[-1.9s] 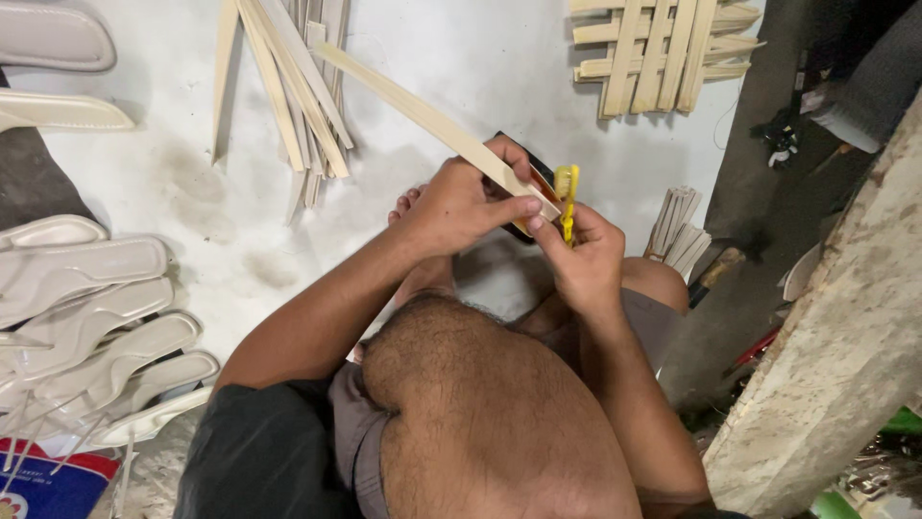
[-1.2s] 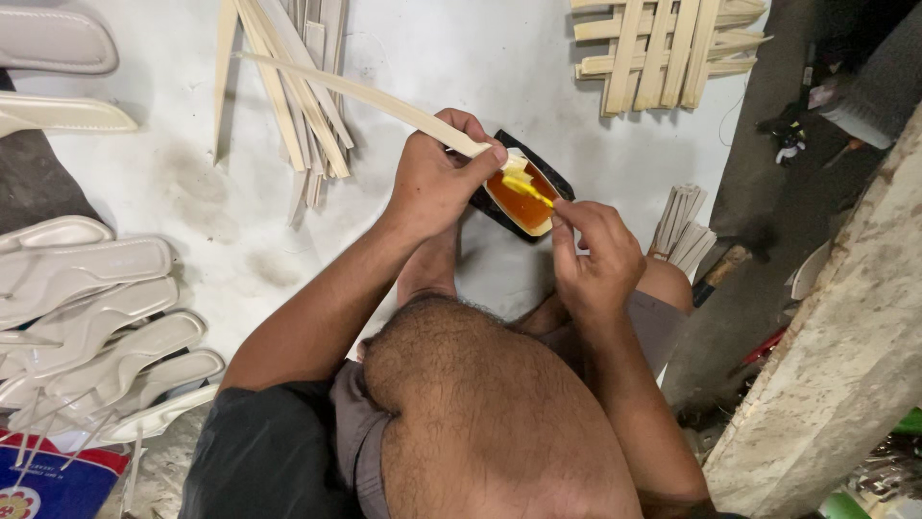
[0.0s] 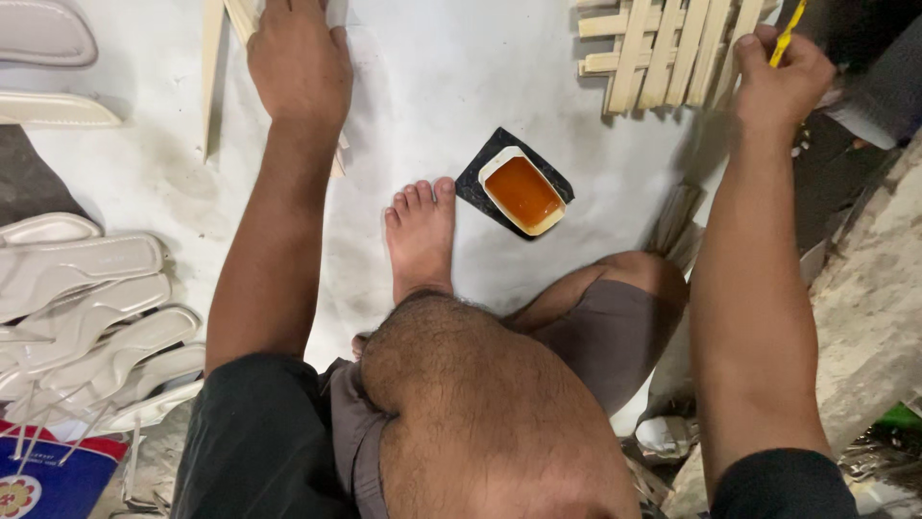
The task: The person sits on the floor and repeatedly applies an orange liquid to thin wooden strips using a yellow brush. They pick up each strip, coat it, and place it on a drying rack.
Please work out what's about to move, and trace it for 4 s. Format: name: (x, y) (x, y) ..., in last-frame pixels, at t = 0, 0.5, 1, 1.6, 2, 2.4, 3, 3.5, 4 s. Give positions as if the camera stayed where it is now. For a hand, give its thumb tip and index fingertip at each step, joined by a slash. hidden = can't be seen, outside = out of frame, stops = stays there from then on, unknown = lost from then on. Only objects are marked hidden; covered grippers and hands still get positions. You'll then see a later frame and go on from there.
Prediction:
yellow toothbrush: (789, 29) (633, 155) (557, 255) (556, 210) (562, 198) (555, 224) (554, 198) (555, 197) (602, 147)
thin cream strip: (738, 43) (723, 57) stops
thin cream strip: hidden hidden (432, 169) (427, 262) (432, 262) (447, 132) (382, 107) (399, 112) (527, 100)
left hand: (338, 23)/outside (344, 2)/outside (471, 134)/(477, 127) (505, 196)/(509, 182) (513, 199)/(517, 185) (483, 137)/(491, 129) (491, 158)/(480, 145) (498, 168)/(487, 150) (511, 205)/(515, 136)
right hand: (747, 46)/(761, 37) (635, 176)/(638, 162) (578, 262)/(575, 251) (566, 223)/(570, 210) (565, 217)/(571, 201) (523, 232)/(521, 226) (562, 214)/(567, 200) (563, 214)/(569, 200) (580, 171)/(581, 156)

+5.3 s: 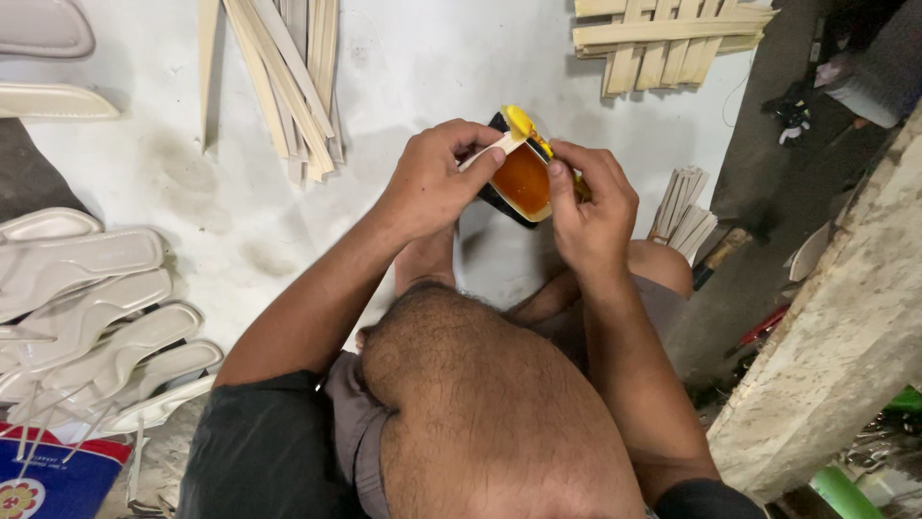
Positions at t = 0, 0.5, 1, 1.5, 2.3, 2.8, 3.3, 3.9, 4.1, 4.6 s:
yellow toothbrush: (545, 147) (549, 149) (553, 185) (545, 171) (555, 169) outside (689, 19) (565, 232) (558, 217) (546, 190)
thin cream strip: (439, 209) (437, 210) (428, 102) (371, 94) (492, 112) (648, 11) hidden hidden hidden hidden
thin cream strip: hidden hidden hidden hidden hidden hidden hidden (419, 191) (428, 210) (416, 245)
left hand: (497, 153)/(500, 140) (494, 148)/(500, 139) (512, 173)/(508, 159) (481, 137)/(466, 125) (527, 222)/(527, 172) (342, 28)/outside unknown
right hand: (556, 163)/(555, 146) (561, 169)/(561, 151) (521, 197)/(523, 189) (551, 181)/(556, 171) (531, 183)/(535, 164) (708, 20)/(715, 4) (671, 41)/(690, 11) (578, 241)/(575, 227) (568, 231)/(568, 215) (557, 204)/(559, 189)

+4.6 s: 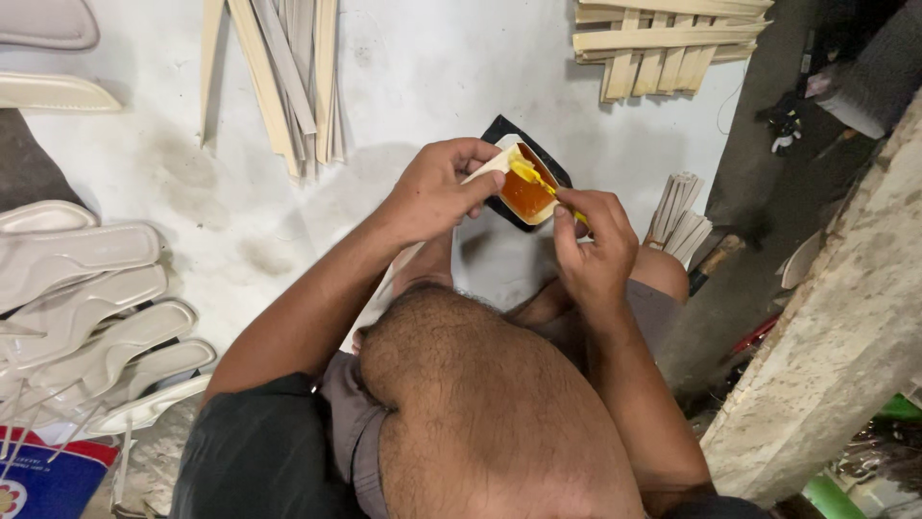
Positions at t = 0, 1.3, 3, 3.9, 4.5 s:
yellow toothbrush: (550, 190) (554, 195) (709, 2) (566, 207) (558, 182)
thin cream strip: (421, 241) (394, 104) hidden hidden hidden
thin cream strip: hidden hidden hidden (434, 169) (431, 217)
left hand: (502, 179)/(504, 167) (486, 145)/(469, 133) (341, 19)/(317, 35) (471, 121)/(487, 129) (495, 151)/(500, 148)
right hand: (561, 205)/(563, 190) (562, 202)/(567, 191) (683, 9)/outside (576, 224)/(577, 210) (568, 193)/(571, 178)

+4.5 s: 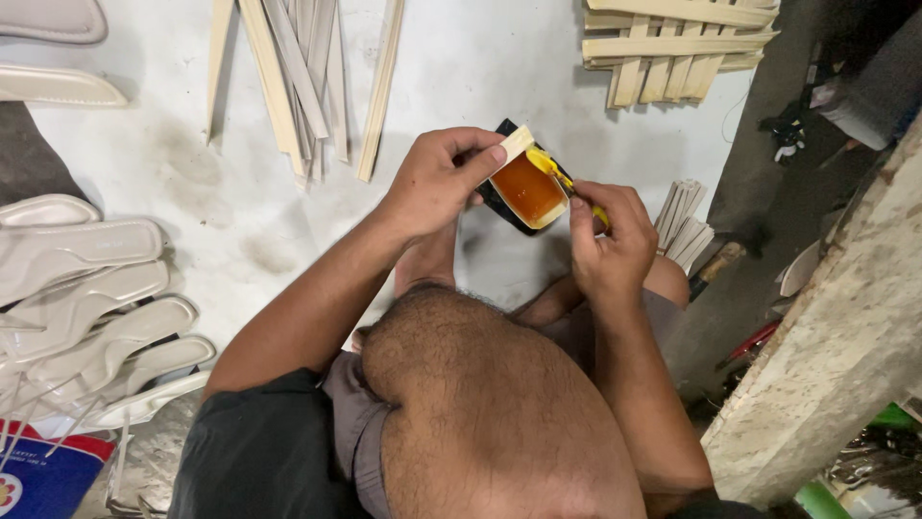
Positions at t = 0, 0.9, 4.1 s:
thin cream strip: (439, 216) (444, 123) hidden
left hand: (505, 152)/(510, 150) (524, 177)/(521, 161) unknown
right hand: (577, 196)/(580, 182) (552, 197)/(560, 184) (577, 222)/(578, 208)

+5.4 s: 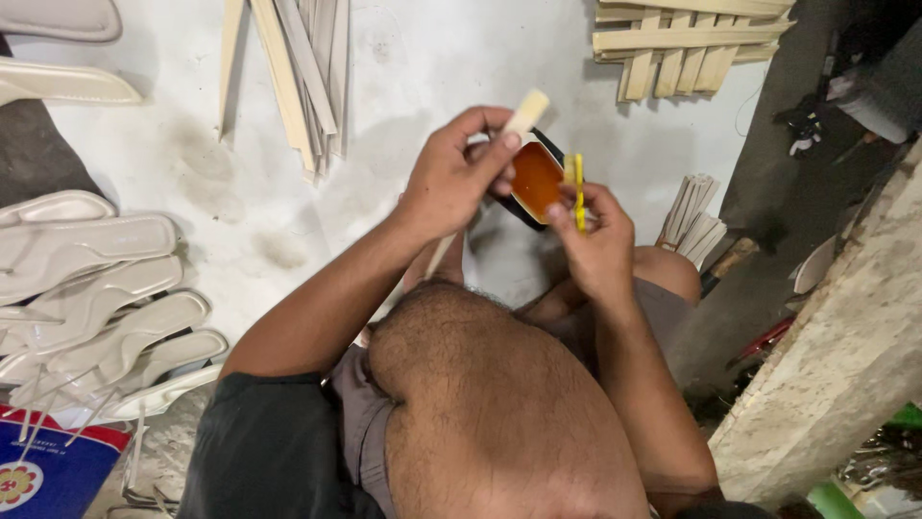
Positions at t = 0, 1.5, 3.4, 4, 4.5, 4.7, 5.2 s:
yellow toothbrush: (579, 192) (557, 182) (549, 196) (558, 208) (557, 170) (551, 169) (563, 177)
thin cream strip: (470, 199) (404, 93) hidden hidden hidden hidden hidden
thin cream strip: hidden hidden hidden (424, 157) (434, 224) (436, 228) (448, 200)
left hand: (510, 141)/(515, 131) (490, 118)/(498, 127) outside (440, 104)/(463, 94) (500, 169)/(504, 154) (498, 174)/(505, 160) (502, 148)/(508, 132)
right hand: (550, 207)/(560, 188) (567, 196)/(570, 182) (562, 209)/(561, 195) (562, 223)/(566, 208) (562, 182)/(567, 166) (559, 179)/(564, 164) (553, 190)/(559, 175)

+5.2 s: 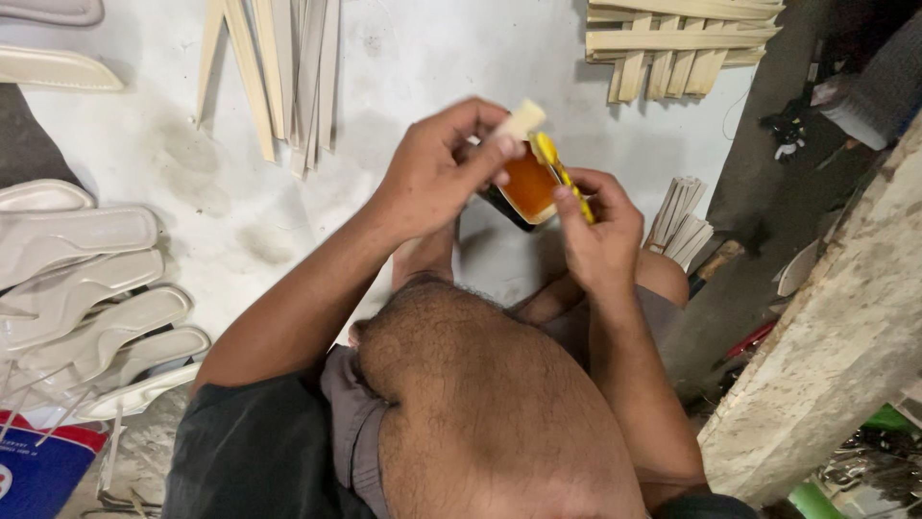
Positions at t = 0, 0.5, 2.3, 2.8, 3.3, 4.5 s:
yellow toothbrush: (565, 177) (570, 188) (691, 14) (551, 179) (550, 246) (554, 184)
thin cream strip: (454, 195) (429, 132) (651, 26) (650, 43) stops
left hand: (508, 145)/(514, 130) (522, 185)/(517, 165) (436, 191)/(439, 160) unknown
right hand: (555, 190)/(561, 175) (537, 202)/(538, 191) (666, 26)/(674, 20) (564, 188)/(568, 173) (561, 248)/(560, 235) (539, 198)/(542, 183)

